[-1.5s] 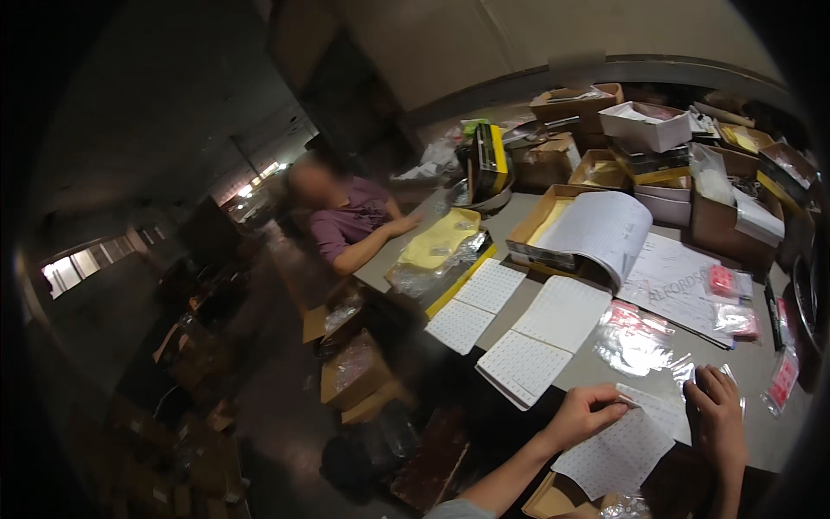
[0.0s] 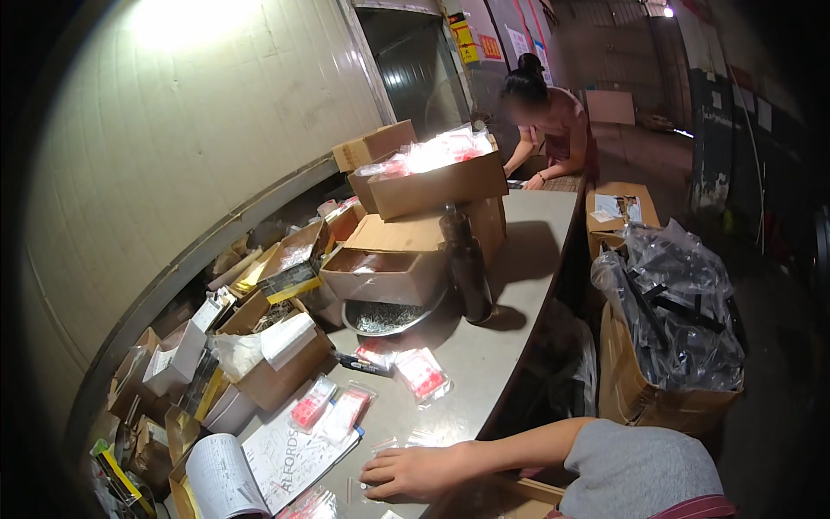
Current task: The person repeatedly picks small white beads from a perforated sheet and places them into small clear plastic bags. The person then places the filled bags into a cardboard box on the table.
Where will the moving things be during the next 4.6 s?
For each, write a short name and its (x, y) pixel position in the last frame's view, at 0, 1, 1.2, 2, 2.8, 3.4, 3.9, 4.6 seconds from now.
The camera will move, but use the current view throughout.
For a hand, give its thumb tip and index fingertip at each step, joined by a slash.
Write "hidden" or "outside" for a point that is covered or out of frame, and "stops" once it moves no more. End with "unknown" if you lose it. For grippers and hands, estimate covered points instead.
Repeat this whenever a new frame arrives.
white perforated sticker sheet: (392, 515) (391, 518) (391, 518) outside outside outside outside outside
bunch of small clear plastic bags: (396, 454) (396, 454) (396, 454) (396, 454) (396, 454) (396, 454) (396, 454) (395, 488)
right hand: (389, 499)/(371, 493) (389, 499)/(370, 493) (389, 498)/(370, 492) (396, 497)/(367, 495) (398, 503)/(368, 501) (420, 506)/(388, 510) (443, 424)/(407, 431) (423, 484)/(384, 485)

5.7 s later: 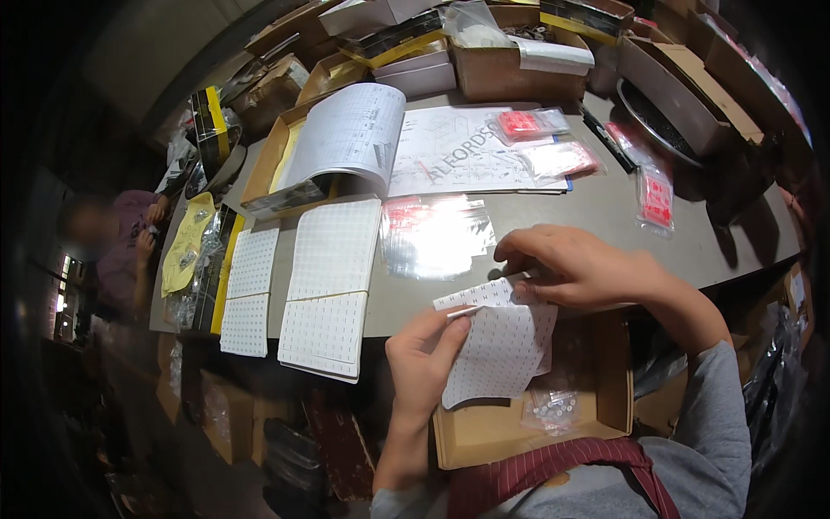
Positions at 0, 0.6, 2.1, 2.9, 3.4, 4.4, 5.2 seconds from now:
white perforated sticker sheet: (499, 344) (497, 339) (500, 341) (520, 342) stops
left hand: (464, 323)/(468, 307) (464, 323)/(470, 306) (462, 326)/(470, 311) (495, 322)/(499, 309) (497, 308)/(496, 294) stops
right hand: (529, 290)/(511, 259) (488, 251)/(451, 226) (558, 213)/(563, 205) (562, 314)/(552, 287) (549, 316)/(539, 288) (548, 316)/(545, 287) (562, 318)/(556, 295)

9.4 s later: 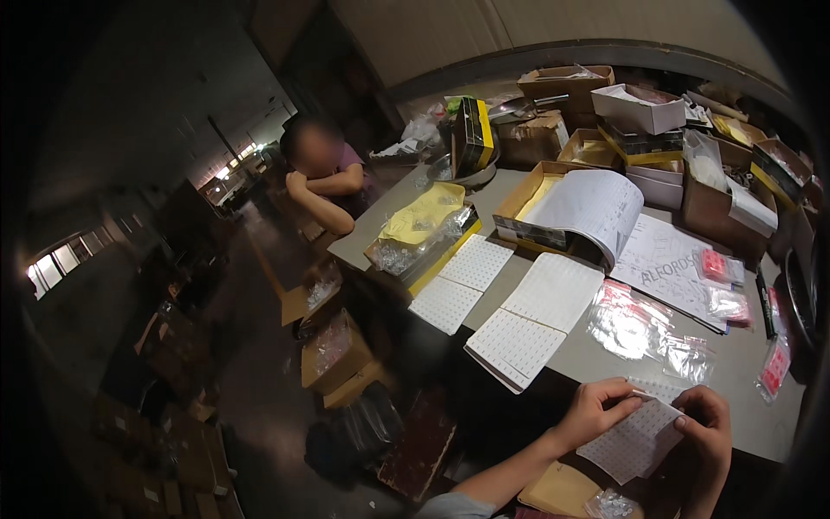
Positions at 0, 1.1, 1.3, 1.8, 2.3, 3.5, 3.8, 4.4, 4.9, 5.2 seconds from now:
white perforated sticker sheet: (634, 435) (636, 430) (639, 423) (641, 423) (641, 432) (639, 451) (638, 439) (638, 430) (640, 415) (647, 429)
left hand: (636, 401)/(641, 393) (633, 398)/(637, 391) (627, 395)/(627, 398) (629, 404)/(627, 402) (631, 410)/(628, 401) (633, 410)/(635, 399) (630, 412)/(629, 403) (626, 397)/(623, 393) (619, 375)/(618, 369) (637, 400)/(633, 395)
right hand: (679, 423)/(681, 409) (675, 421)/(679, 400) (669, 428)/(679, 399) (666, 433)/(682, 398) (669, 437)/(682, 409) (678, 430)/(674, 432) (687, 431)/(692, 415) (685, 434)/(695, 403) (683, 450)/(687, 439) (691, 432)/(700, 402)

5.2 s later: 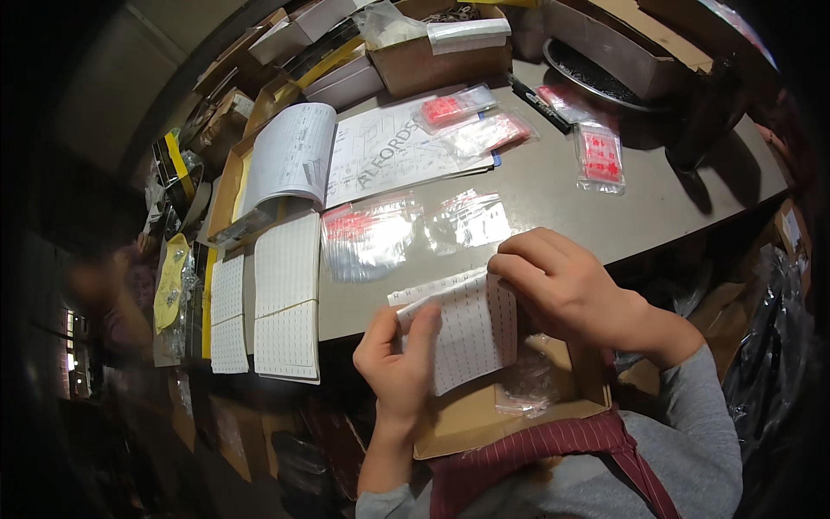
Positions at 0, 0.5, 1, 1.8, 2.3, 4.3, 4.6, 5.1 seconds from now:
white perforated sticker sheet: (464, 330) (467, 341) (462, 334) (469, 329) (473, 329) (463, 310) stops
bunch of small clear plastic bags: (468, 221) (468, 221) (468, 221) (459, 224) (434, 228) (530, 207) stops
left hand: (430, 310)/(424, 306) (433, 307)/(430, 298) (434, 304)/(432, 311) (441, 308)/(438, 306) (440, 312)/(439, 299) (414, 305)/(404, 323) (414, 306)/(400, 328) (413, 305)/(406, 321)
right hand: (527, 294)/(503, 264) (515, 300)/(496, 281) (507, 217)/(508, 209) (495, 209)/(491, 193) (463, 226)/(446, 216) (454, 260)/(447, 247) stops

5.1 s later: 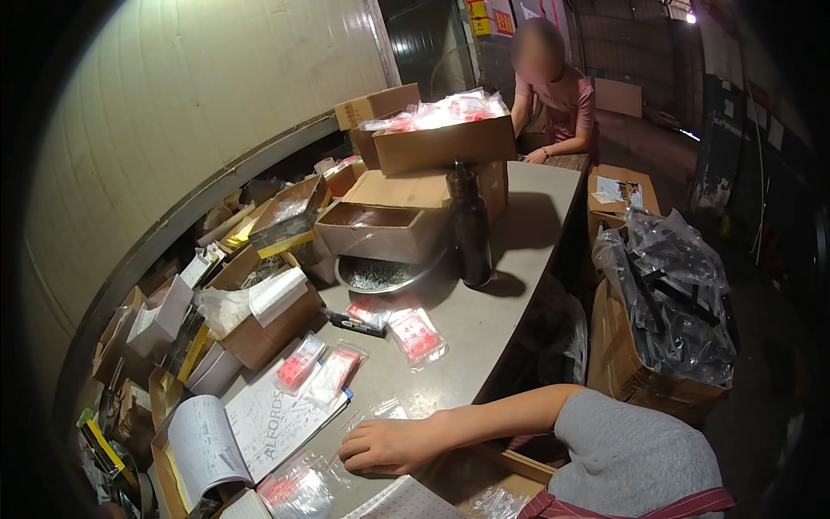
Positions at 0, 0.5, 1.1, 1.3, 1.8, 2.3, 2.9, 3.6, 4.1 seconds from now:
left hand: outside outside outside outside outside/(365, 518) (363, 518)/outside outside/(362, 516) (361, 518)/(366, 518) outside/(370, 518)

